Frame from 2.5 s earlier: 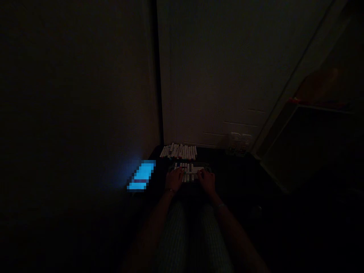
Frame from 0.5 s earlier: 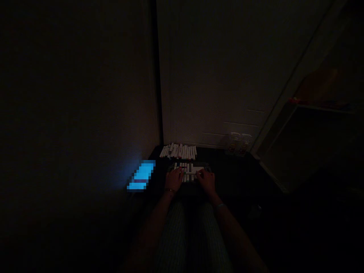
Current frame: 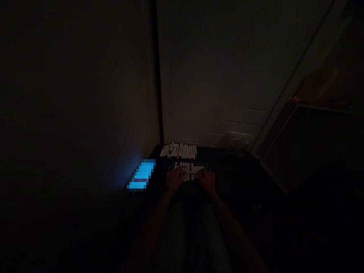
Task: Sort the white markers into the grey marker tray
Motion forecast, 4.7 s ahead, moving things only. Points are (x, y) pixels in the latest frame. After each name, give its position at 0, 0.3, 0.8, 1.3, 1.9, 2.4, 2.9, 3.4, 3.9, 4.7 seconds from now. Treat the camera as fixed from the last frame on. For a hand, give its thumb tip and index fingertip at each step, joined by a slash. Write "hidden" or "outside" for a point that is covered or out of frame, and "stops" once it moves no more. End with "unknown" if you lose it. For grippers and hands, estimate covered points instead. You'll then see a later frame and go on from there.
white marker: (191, 171) (191, 172) (191, 171) (191, 171) (191, 171) (191, 171) (191, 172) (189, 170) (206, 157) (195, 168)
right hand: (200, 172)/(200, 173) (201, 172)/(200, 173) (201, 171)/(200, 172) (201, 171)/(199, 171) (202, 171)/(200, 172) (201, 171)/(200, 172) (201, 172)/(200, 171) (191, 177)/(189, 173) (206, 158)/(206, 158) (195, 165)/(195, 168)

